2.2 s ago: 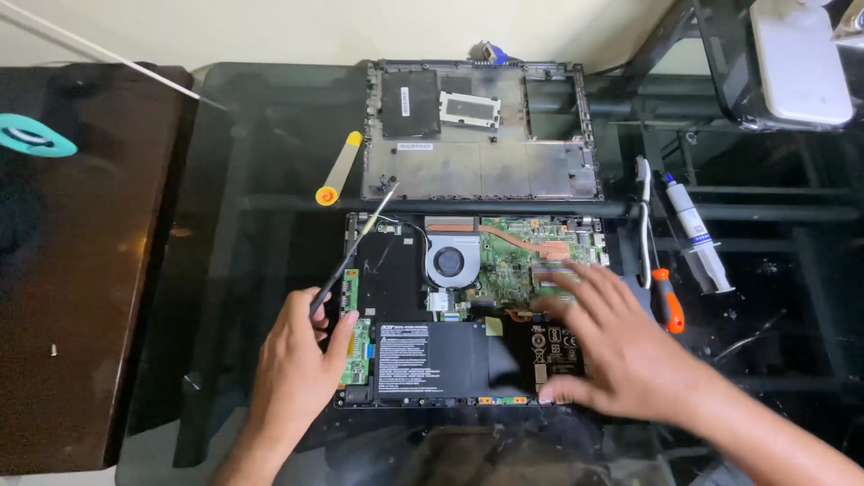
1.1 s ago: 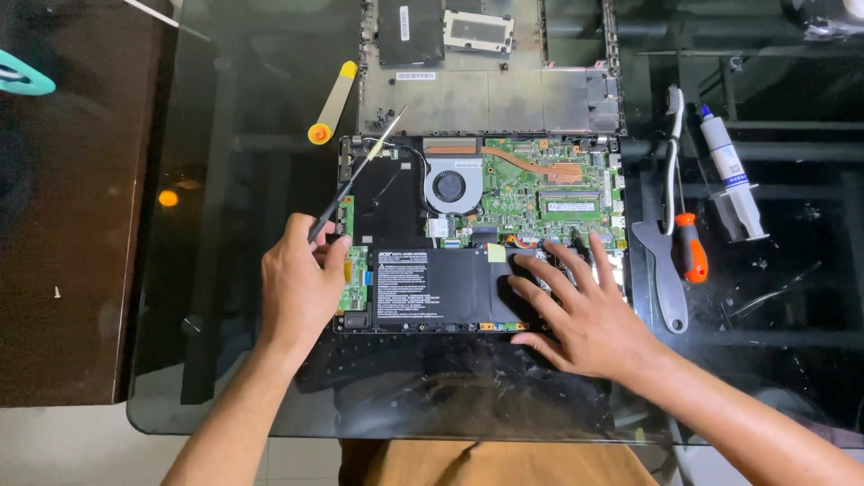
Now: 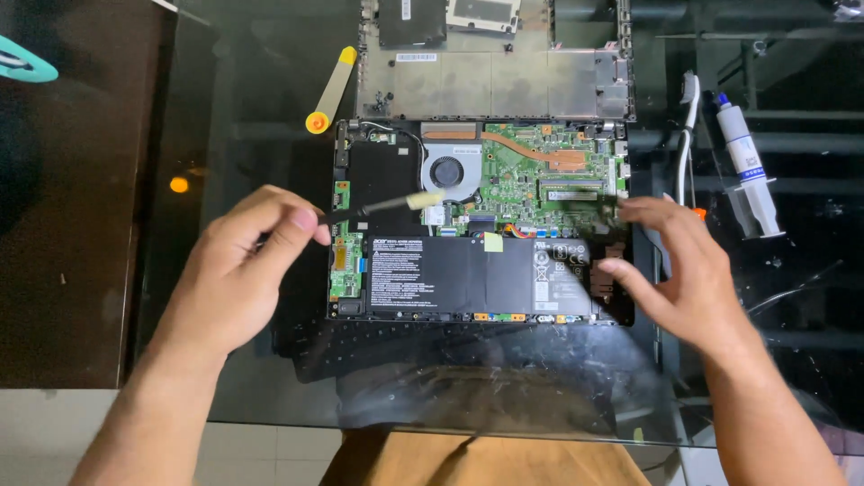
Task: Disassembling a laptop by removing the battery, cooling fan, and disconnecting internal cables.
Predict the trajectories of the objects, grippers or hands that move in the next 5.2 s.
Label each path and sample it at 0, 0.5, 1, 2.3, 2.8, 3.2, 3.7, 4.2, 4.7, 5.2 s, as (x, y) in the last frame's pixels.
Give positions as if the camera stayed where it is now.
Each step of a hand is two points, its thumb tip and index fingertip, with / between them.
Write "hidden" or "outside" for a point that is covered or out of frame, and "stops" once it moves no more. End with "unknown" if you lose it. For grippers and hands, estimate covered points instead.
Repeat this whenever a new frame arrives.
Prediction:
thin black precision screwdriver with yellow tape: (385, 205) (453, 191) (479, 193) (439, 200) (430, 176) (436, 180) (428, 185) (451, 213) (523, 265) (522, 261)
small white-labelled Wi-Fi card: (433, 216) (433, 216) (433, 216) (534, 169) (567, 93) stops
left hand: (307, 214)/(322, 243) (425, 241)/(420, 202) (431, 228)/(430, 210) (448, 263)/(425, 219) (428, 249)/(403, 207) (429, 247)/(407, 207) (379, 212)/(379, 227) (440, 209)/(417, 204) (473, 219)/(542, 203) (476, 216)/(541, 201)
right hand: (604, 267)/(623, 220) (598, 270)/(601, 243) (589, 267)/(595, 246) (543, 179)/(542, 155) (575, 92)/(580, 78) (573, 102)/(590, 84) (630, 199)/(618, 156) (624, 216)/(630, 200) (639, 233)/(625, 209) (669, 247)/(619, 208)

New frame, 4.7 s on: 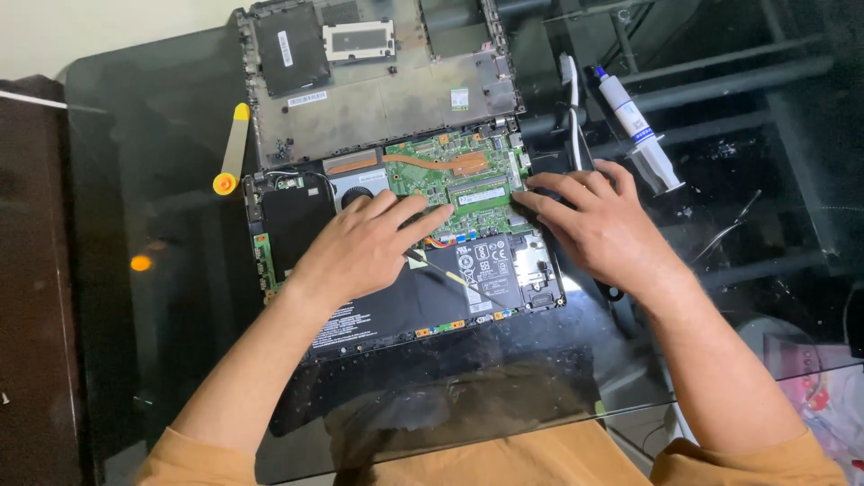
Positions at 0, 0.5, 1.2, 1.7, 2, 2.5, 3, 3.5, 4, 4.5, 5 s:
thin black precision screwdriver with yellow tape: (444, 273) (444, 269) (445, 270) (421, 305) (393, 311) (392, 311) (381, 304) (376, 287) (329, 213) (328, 209) (287, 209)
green RAM stick: (481, 198) (481, 199) (482, 199) (483, 198) (476, 198) (485, 121) (457, 70) stops
left hand: (386, 241)/(446, 210) (389, 237)/(447, 208) (395, 225)/(445, 202) (387, 263)/(408, 236) (360, 272)/(372, 249) (364, 280)/(378, 256) (353, 277)/(366, 256) (318, 273)/(335, 275) (312, 248)/(300, 243) (297, 236)/(297, 235) (252, 228)/(247, 221)
right hand: (541, 217)/(523, 198) (579, 222)/(523, 196) (584, 217)/(516, 190) (504, 217)/(501, 188) (487, 211)/(478, 199) (492, 139)/(494, 139) (464, 72)/(468, 84) (475, 86)/(478, 85) (567, 190)/(568, 181) (531, 242)/(525, 226) (521, 270)/(514, 231)

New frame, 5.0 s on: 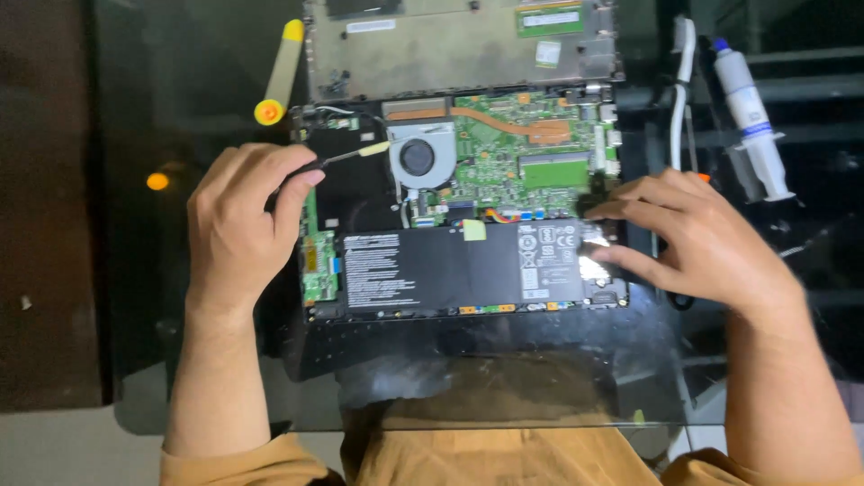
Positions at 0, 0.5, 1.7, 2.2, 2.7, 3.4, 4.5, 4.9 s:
thin black precision screwdriver with yellow tape: (354, 154) (227, 262) hidden hidden hidden hidden hidden hidden
left hand: (313, 169)/(310, 160) (173, 257)/(167, 280) (254, 227)/(264, 274) (310, 197)/(289, 232) (263, 182)/(273, 216) (282, 189)/(265, 228) (265, 200)/(270, 229) (269, 205)/(266, 227)

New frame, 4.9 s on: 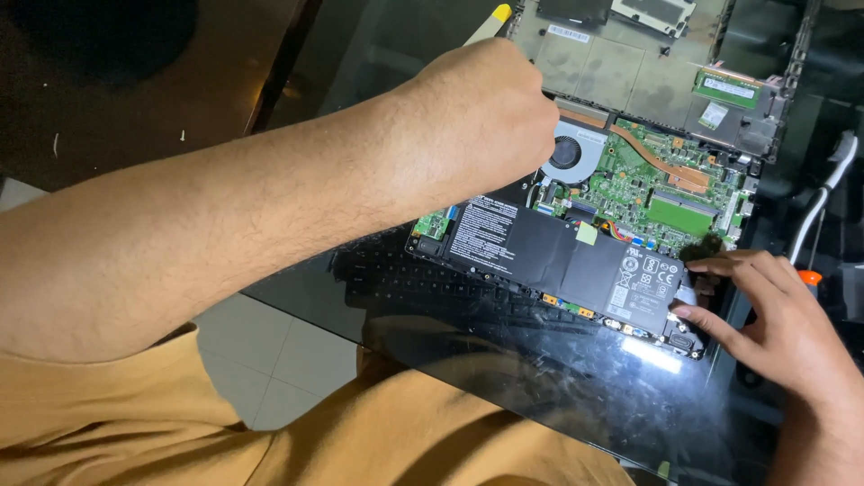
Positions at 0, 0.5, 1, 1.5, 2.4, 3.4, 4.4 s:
thin black precision screwdriver with yellow tape: hidden hidden (633, 238) (630, 250) (651, 263) (639, 216) hidden
left hand: (471, 128)/(459, 145) (454, 115)/(437, 144) (579, 213)/(567, 215) (590, 228)/(587, 234) (619, 259)/(622, 248) (634, 214)/(626, 206) (792, 254)/(749, 252)
right hand: (685, 323)/(697, 271) (690, 320)/(700, 270) (703, 305)/(736, 261) (709, 278)/(719, 273) (682, 280)/(693, 273) (717, 305)/(744, 259) (717, 296)/(731, 268)

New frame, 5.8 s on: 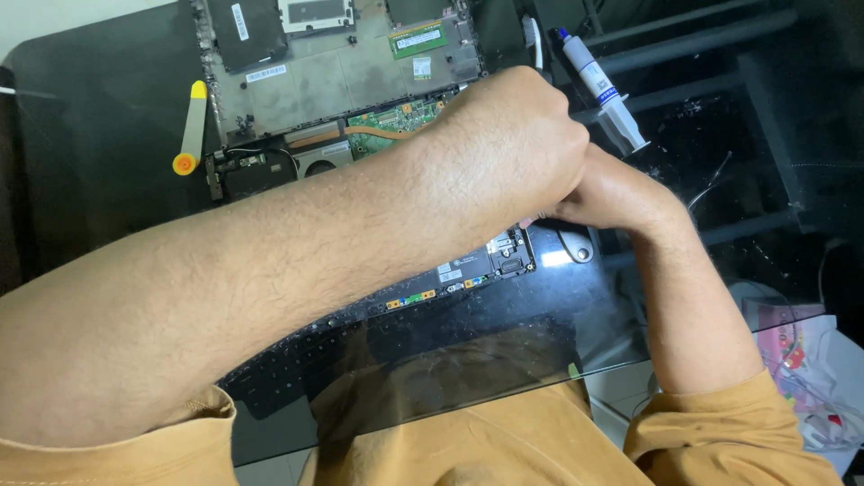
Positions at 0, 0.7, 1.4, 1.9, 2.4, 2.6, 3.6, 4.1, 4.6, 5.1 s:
thin black precision screwdriver with yellow tape: hidden hidden hidden hidden hidden hidden hidden hidden (379, 193) (393, 234)
left hand: (509, 183)/(505, 194) (503, 189)/(495, 165) (511, 144)/(503, 151) (508, 152)/(491, 151) (507, 176)/(509, 165) (518, 166)/(516, 164) (526, 169)/(527, 177) (510, 150)/(508, 175) (338, 210)/(319, 195) (368, 250)/(365, 242)
right hand: (519, 220)/(518, 203) (516, 204)/(527, 204) (530, 198)/(538, 196) (544, 206)/(551, 205) (550, 199)/(556, 198) (552, 201)/(559, 200) (524, 176)/(530, 173) (511, 185)/(517, 182) (505, 185)/(511, 180) (441, 232)/(449, 231)

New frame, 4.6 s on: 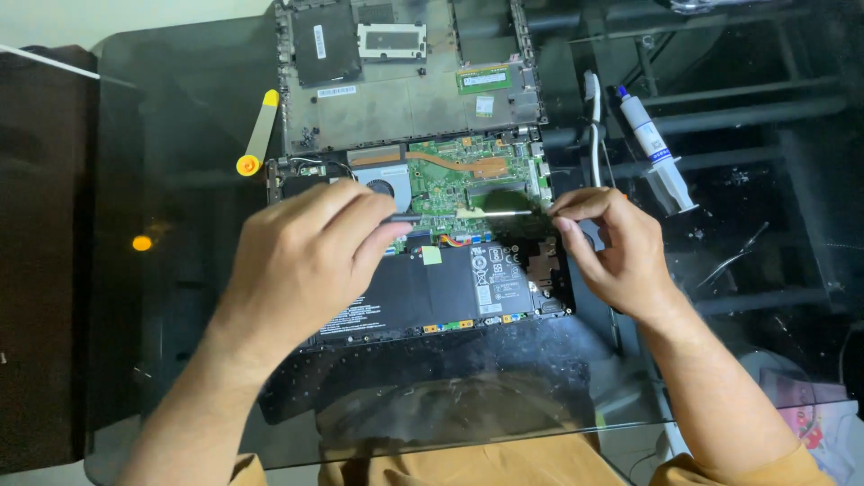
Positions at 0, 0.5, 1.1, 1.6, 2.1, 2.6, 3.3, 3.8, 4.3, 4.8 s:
thin black precision screwdriver with yellow tape: (448, 216) (445, 255) (448, 266) (447, 268) (448, 271) (445, 272) (448, 272) (445, 274) (424, 249) (345, 201)
left hand: (407, 226)/(392, 210) (418, 267)/(418, 259) (421, 274)/(426, 268) (422, 278)/(426, 270) (421, 278)/(426, 272) (423, 277)/(427, 269) (422, 277)/(424, 267) (421, 280)/(427, 275) (396, 258)/(392, 248) (349, 226)/(311, 254)
right hand: (559, 224)/(566, 220) (491, 260)/(502, 260) (484, 262)/(491, 257) (487, 264)/(490, 263) (487, 268)/(501, 245) (486, 269)/(508, 240) (497, 267)/(517, 262) (499, 268)/(493, 263) (494, 274)/(524, 243) (518, 242)/(519, 243)

